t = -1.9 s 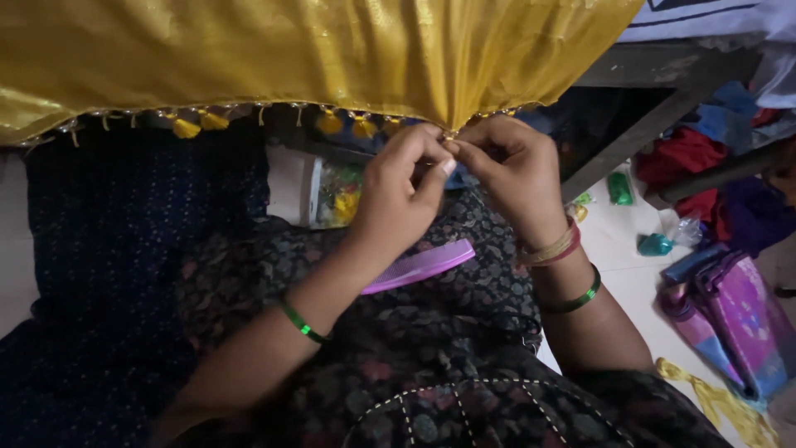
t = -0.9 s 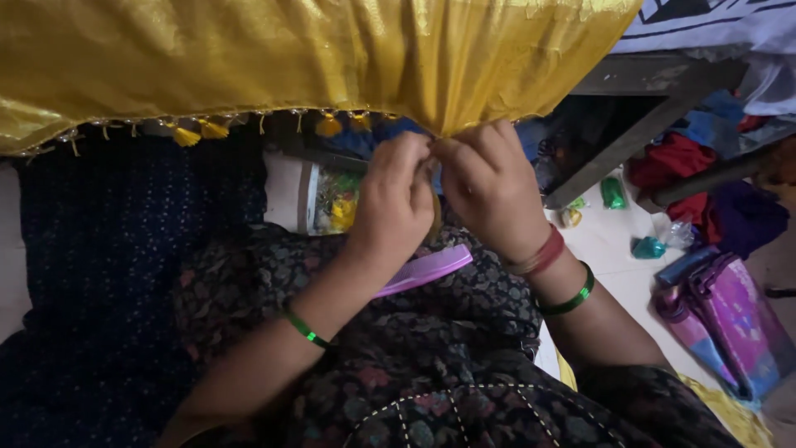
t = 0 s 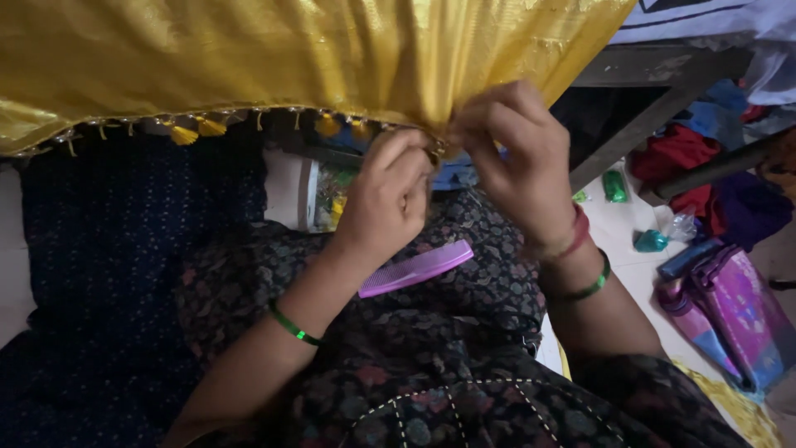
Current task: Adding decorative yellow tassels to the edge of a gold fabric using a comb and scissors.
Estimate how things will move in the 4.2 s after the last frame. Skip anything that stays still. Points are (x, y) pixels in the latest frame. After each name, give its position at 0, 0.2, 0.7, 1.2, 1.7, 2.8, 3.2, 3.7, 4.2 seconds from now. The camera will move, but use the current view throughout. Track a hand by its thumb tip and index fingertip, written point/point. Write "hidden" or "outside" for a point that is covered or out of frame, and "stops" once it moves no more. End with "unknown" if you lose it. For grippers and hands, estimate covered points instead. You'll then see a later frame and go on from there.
gold fabric with tassels: (323, 56) (324, 53) (327, 55) (319, 58) (323, 58) (322, 59) (321, 59) (312, 59) (349, 58)
yellow silk thread bundle: (433, 159) (434, 154) (432, 190) (414, 178) (434, 184) (430, 184) (433, 195) (423, 149) (454, 183)
left hand: (424, 172)/(423, 168) (433, 178)/(428, 171) (423, 145)/(437, 107) (406, 136)/(395, 137) (437, 160)/(434, 157) (437, 157)/(429, 155) (418, 145)/(416, 145) (422, 172)/(421, 168) (446, 123)/(440, 122)
right hand: (457, 132)/(458, 124) (456, 131)/(465, 123) (454, 155)/(453, 151) (464, 164)/(437, 147) (454, 176)/(450, 160) (455, 164)/(448, 148) (473, 152)/(484, 148) (437, 204)/(430, 190) (514, 373)/(500, 351)

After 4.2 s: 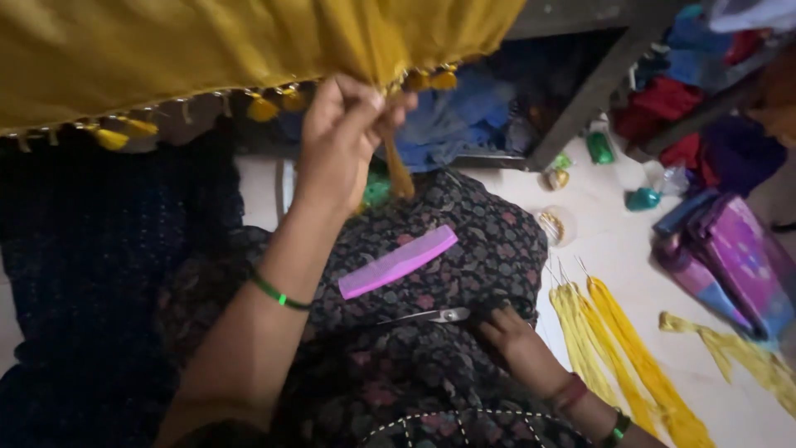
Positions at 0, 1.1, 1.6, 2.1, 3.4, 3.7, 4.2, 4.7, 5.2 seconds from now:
gold fabric with tassels: (267, 44) (273, 63) (255, 59) (276, 49) (273, 46) (273, 46) (273, 46) (273, 46) (261, 62)
black-handled scissors: (453, 315) (499, 268) (453, 192) (525, 167) (467, 149) (473, 289) (449, 317) stops
yellow silk thread bundle: (396, 162) (386, 151) (365, 174) (381, 133) (378, 183) (353, 272) (350, 286) (364, 202) (372, 221)
left hand: (376, 100)/(370, 99) (352, 116)/(347, 122) (350, 122)/(344, 130) (389, 86)/(399, 83) (381, 144)/(386, 150) (354, 282)/(365, 288) (333, 317)/(346, 316) (328, 220)/(299, 176) (352, 135)/(356, 113)
right hand: (498, 345)/(481, 325) (533, 323)/(533, 322) (500, 240)/(507, 243) (560, 223)/(579, 196) (531, 177)/(518, 160) (533, 305)/(516, 293) (388, 251)/(371, 245) (407, 181)/(403, 173) (415, 186)/(417, 167)

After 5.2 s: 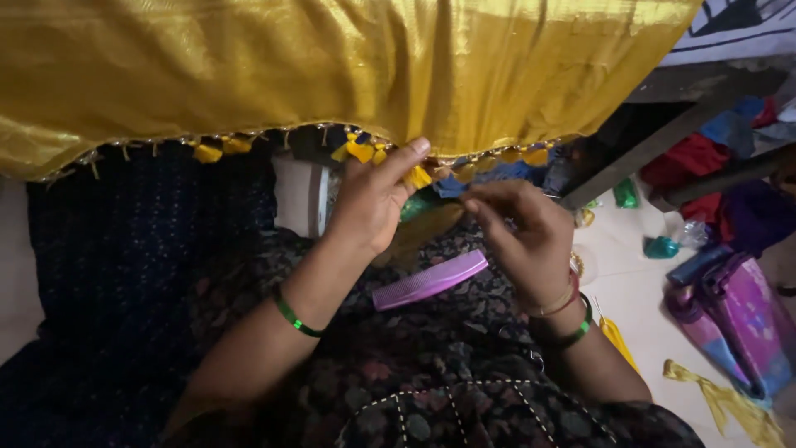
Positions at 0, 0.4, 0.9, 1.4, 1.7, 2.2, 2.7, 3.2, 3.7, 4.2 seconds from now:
gold fabric with tassels: (342, 68) (339, 74) (342, 75) (342, 77) (343, 78) (337, 76) (332, 76) (332, 71) (324, 84) (320, 68)
yellow silk thread bundle: (425, 229) (453, 229) (428, 212) (419, 215) (412, 210) (461, 193) (443, 143) (519, 139) (439, 255) (416, 189)
left hand: (421, 147)/(425, 127) (432, 166)/(422, 135) (431, 170)/(422, 139) (428, 169)/(419, 136) (426, 167)/(423, 144) (433, 169)/(453, 152) (420, 153)/(444, 152) (425, 164)/(440, 159) (404, 195)/(415, 177) (409, 186)/(426, 191)
right hand: (472, 202)/(478, 185) (458, 188)/(460, 178) (466, 191)/(464, 184) (455, 187)/(456, 189) (446, 178)/(444, 156) (465, 158)/(468, 153) (557, 67)/(549, 56) (742, 124)/(665, 81) (513, 293)/(504, 287) (436, 186)/(427, 183)

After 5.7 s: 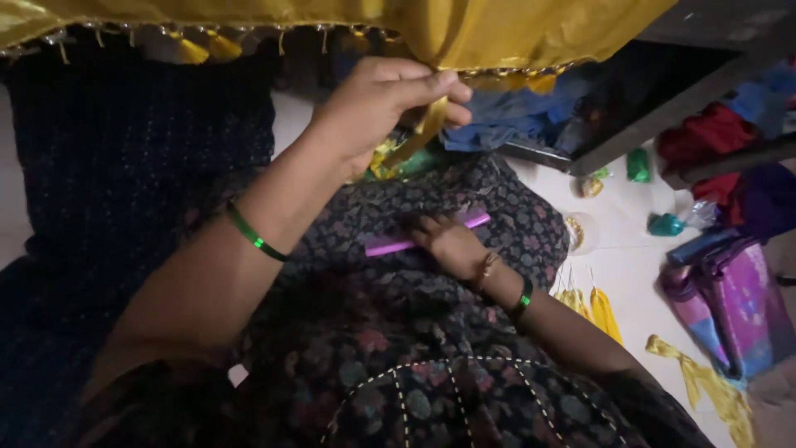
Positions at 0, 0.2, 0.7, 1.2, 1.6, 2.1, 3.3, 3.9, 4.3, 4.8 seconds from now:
gold fabric with tassels: (348, 17) outside outside outside outside outside outside outside outside outside
pink comb: (427, 233) (447, 210) (558, 103) (538, 150) (499, 196) (662, 163) (401, 271) stops
yellow silk thread bundle: (423, 132) (435, 117) (425, 142) (436, 124) (431, 122) (450, 141) (467, 113) (461, 141) (465, 153) (428, 169)
left hand: (449, 79)/(463, 93) (448, 71)/(460, 88) (451, 78)/(461, 93) (451, 83)/(461, 96) (451, 82)/(459, 101) (464, 97)/(466, 121) (442, 130)/(432, 123) (458, 80)/(472, 88) (445, 103)/(458, 102) (441, 108)/(458, 103)
right hand: (433, 244)/(414, 229) (456, 216)/(426, 201) (495, 140)/(496, 116) (498, 155)/(481, 148) (493, 202)/(475, 186) (609, 159)/(634, 153) (469, 113)/(447, 136) (478, 172)/(447, 193) (489, 187)/(453, 196) (419, 218)/(398, 238)

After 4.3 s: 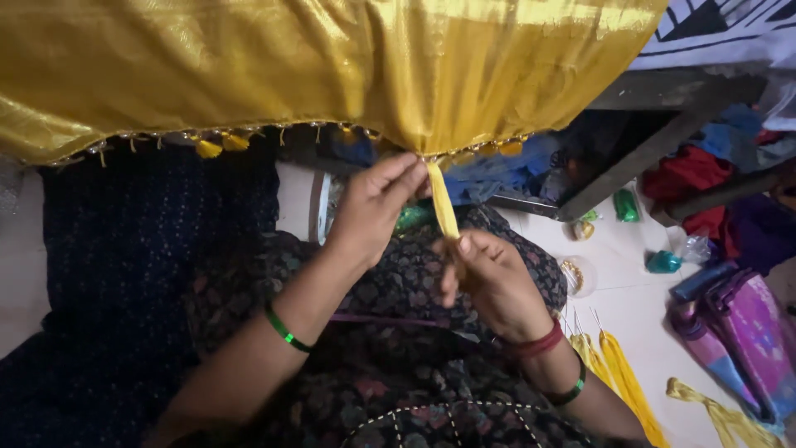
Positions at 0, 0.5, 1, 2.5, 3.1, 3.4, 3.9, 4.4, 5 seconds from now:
gold fabric with tassels: (330, 65) (329, 72) (327, 76) (315, 56) (319, 58) (332, 82) (337, 89) (332, 89) (340, 78)
yellow silk thread bundle: (444, 209) (414, 225) (411, 229) (431, 181) (430, 215) (428, 189) (429, 191) (429, 194) (404, 219)
needle with thin gold thread: hidden hidden hidden hidden (433, 202) (473, 202) (424, 195) (448, 238) (446, 226)
left hand: (422, 169)/(434, 167) (419, 174)/(434, 168) (415, 177)/(433, 176) (439, 177)/(443, 175) (443, 178)/(449, 187) (423, 172)/(440, 179) (431, 180)/(447, 185) (424, 173)/(441, 181) (424, 172)/(437, 180)
right hand: (468, 238)/(438, 248) (412, 269)/(393, 289) (409, 301)/(406, 312) (575, 51)/(574, 64) (453, 219)/(446, 205) (549, 237)/(533, 235) (451, 233)/(442, 200) (474, 261)/(473, 208) (514, 240)/(514, 195)

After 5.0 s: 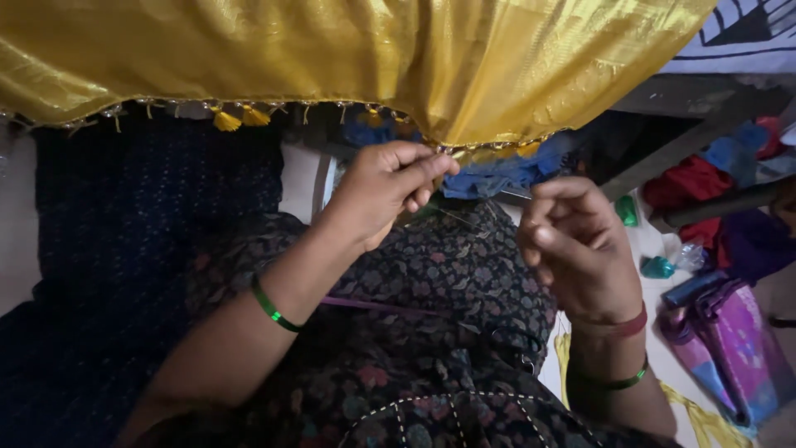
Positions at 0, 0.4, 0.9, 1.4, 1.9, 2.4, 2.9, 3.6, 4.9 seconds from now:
yellow silk thread bundle: (417, 209) (429, 208) (425, 204) (421, 201) (417, 197) hidden hidden hidden (432, 190)
needle with thin gold thread: (463, 219) (487, 177) (475, 167) (465, 157) (455, 148) (408, 162) (434, 160) (418, 160) (448, 149)
left hand: (441, 161)/(453, 170) (456, 178)/(458, 179) (436, 167)/(442, 166) (434, 160)/(432, 146) (431, 161)/(437, 159) (422, 163)/(419, 154) (429, 167)/(431, 159) (434, 163)/(431, 154) (429, 148)/(422, 150)
right hand: (535, 237)/(537, 190) (497, 196)/(499, 179) (431, 152)/(412, 144) (440, 124)/(424, 110) (477, 166)/(467, 151) (441, 158)/(423, 140) (447, 153)/(452, 132) (447, 149)/(420, 135) (456, 155)/(454, 156)

